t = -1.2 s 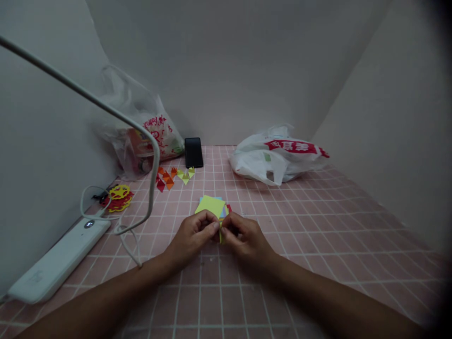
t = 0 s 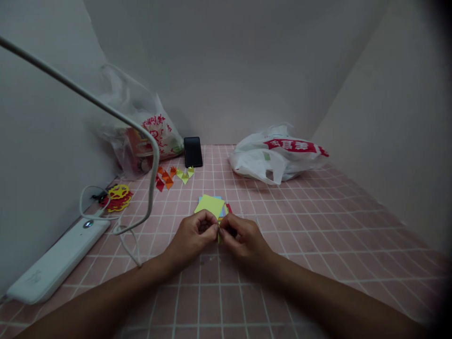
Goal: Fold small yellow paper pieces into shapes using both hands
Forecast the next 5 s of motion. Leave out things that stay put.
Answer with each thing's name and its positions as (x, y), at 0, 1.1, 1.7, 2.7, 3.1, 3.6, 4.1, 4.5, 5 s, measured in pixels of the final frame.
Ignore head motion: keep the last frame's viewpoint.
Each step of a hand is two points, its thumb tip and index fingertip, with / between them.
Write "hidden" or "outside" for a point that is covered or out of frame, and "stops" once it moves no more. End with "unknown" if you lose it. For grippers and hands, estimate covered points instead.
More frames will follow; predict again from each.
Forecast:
left hand: (219, 227)/(216, 228) (221, 225)/(219, 223) (221, 226)/(219, 228) (219, 224)/(215, 226) (220, 224)/(216, 227) (216, 220)/(213, 224) (219, 221)/(217, 225) (214, 214)/(217, 222) (218, 219)/(218, 224)
right hand: (220, 231)/(222, 238) (223, 226)/(223, 232) (220, 225)/(226, 231) (217, 227)/(221, 234) (218, 228)/(222, 234) (218, 228)/(222, 234) (217, 227)/(222, 228) (217, 226)/(224, 232) (217, 225)/(224, 232)

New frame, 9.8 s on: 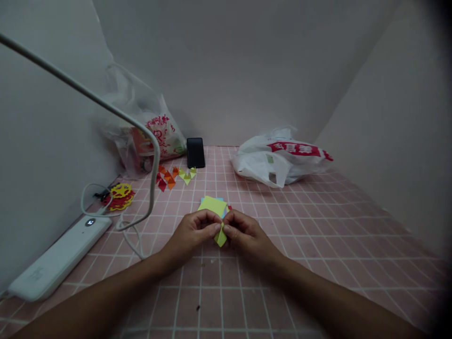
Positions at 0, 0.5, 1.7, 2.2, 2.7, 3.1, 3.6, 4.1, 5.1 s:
small folded yellow paper: (221, 235) (222, 225) (222, 227) (223, 226) (217, 236) (217, 238) (216, 239) (214, 243) (216, 233)
left hand: (222, 226)/(220, 227) (218, 228)/(219, 229) (217, 230)/(221, 233) (220, 229)/(222, 235) (224, 227)/(223, 231) (225, 230)/(221, 233) (225, 229)/(221, 233) (225, 236)/(221, 237) (221, 219)/(217, 231)
right hand: (222, 226)/(227, 232) (223, 227)/(227, 233) (224, 230)/(226, 235) (226, 231)/(228, 236) (224, 226)/(229, 231) (223, 228)/(229, 234) (224, 228)/(229, 234) (221, 228)/(226, 235) (219, 234)/(226, 243)

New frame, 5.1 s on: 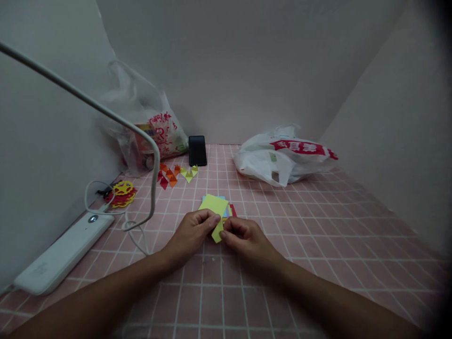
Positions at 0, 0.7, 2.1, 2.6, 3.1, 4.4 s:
small folded yellow paper: (218, 232) (226, 231) (225, 226) (224, 222) (226, 222) (222, 218)
left hand: (223, 217)/(219, 230) (231, 229)/(222, 237) (226, 223)/(219, 237) (225, 223)/(220, 231) (223, 224)/(220, 222) (221, 218)/(217, 220)
right hand: (221, 233)/(228, 242) (226, 222)/(233, 234) (228, 216)/(234, 238) (228, 214)/(233, 230) (230, 211)/(232, 228) (225, 221)/(226, 225)

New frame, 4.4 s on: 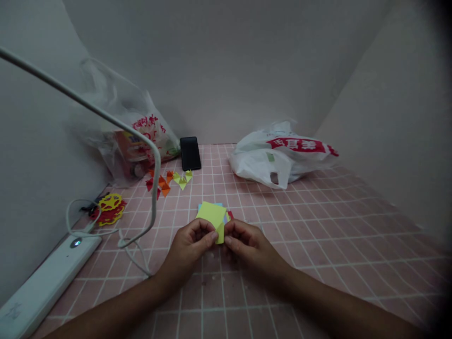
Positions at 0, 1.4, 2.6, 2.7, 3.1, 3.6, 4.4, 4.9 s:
small folded yellow paper: (220, 234) (222, 236) (218, 250) (217, 251) (218, 247) (219, 239) (224, 252) (224, 249)
left hand: (218, 233)/(214, 236) (222, 240)/(220, 246) (221, 237)/(217, 243) (219, 236)/(214, 244) (221, 235)/(216, 242) (219, 230)/(218, 244) (228, 247)/(221, 253) (230, 249)/(217, 256)
right hand: (222, 238)/(224, 241) (222, 241)/(231, 251) (220, 248)/(228, 257) (219, 249)/(228, 257) (219, 243)/(228, 252) (220, 237)/(229, 246) (221, 240)/(228, 250) (222, 239)/(228, 250)

